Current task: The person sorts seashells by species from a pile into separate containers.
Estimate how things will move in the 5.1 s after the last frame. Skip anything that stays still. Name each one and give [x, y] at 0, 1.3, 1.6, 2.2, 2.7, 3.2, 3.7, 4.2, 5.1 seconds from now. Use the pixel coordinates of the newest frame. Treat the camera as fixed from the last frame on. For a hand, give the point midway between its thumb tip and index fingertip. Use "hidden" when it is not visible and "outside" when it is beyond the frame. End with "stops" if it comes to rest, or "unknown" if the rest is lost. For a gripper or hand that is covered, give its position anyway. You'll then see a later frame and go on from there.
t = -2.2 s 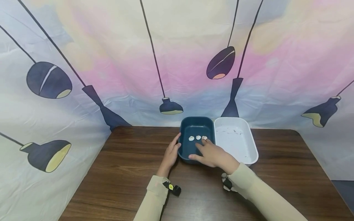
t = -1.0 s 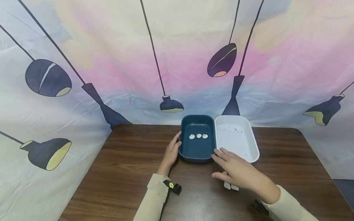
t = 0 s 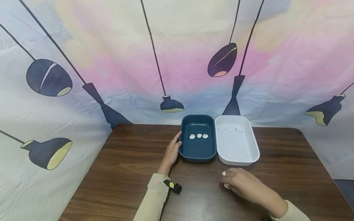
white ribbed seashell: [227, 186] hidden hidden hidden hidden hidden hidden hidden [189, 142]
right hand: [220, 186] [210, 197] [208, 198] [205, 198] [198, 174] [193, 161] [189, 154] [182, 156] [177, 151]

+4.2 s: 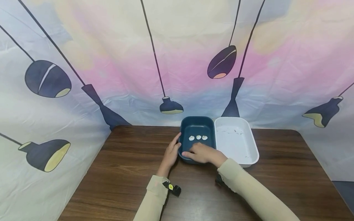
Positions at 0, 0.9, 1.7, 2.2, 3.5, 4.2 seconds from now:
right hand: [181, 158] [176, 152] [183, 153] [188, 158] [225, 187] [227, 194]

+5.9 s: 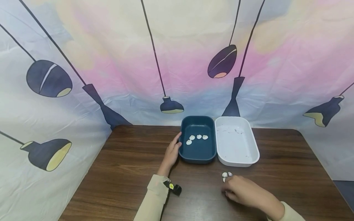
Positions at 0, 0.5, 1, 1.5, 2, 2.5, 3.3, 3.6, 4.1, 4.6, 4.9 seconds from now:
right hand: [223, 196] [215, 186] [212, 175] [206, 167] [199, 160] [195, 156] [189, 157] [186, 152] [185, 151] [192, 152] [198, 154]

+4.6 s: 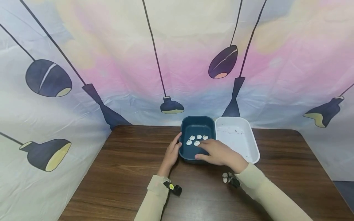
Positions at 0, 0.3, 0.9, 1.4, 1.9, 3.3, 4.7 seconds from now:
right hand: [192, 152] [198, 154] [212, 166] [223, 180] [224, 185] [225, 193] [225, 195]

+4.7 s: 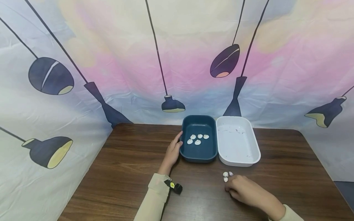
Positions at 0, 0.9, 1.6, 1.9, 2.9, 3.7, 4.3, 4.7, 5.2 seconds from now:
right hand: [225, 194] [225, 183] [227, 164] [225, 158] [222, 152] [217, 146] [219, 146] [220, 147] [222, 152]

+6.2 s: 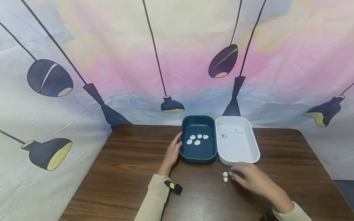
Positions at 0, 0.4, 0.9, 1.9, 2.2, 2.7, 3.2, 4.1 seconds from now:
right hand: [227, 175] [227, 182] [227, 183] [229, 186] [230, 187] [230, 188] [232, 187] [236, 170]

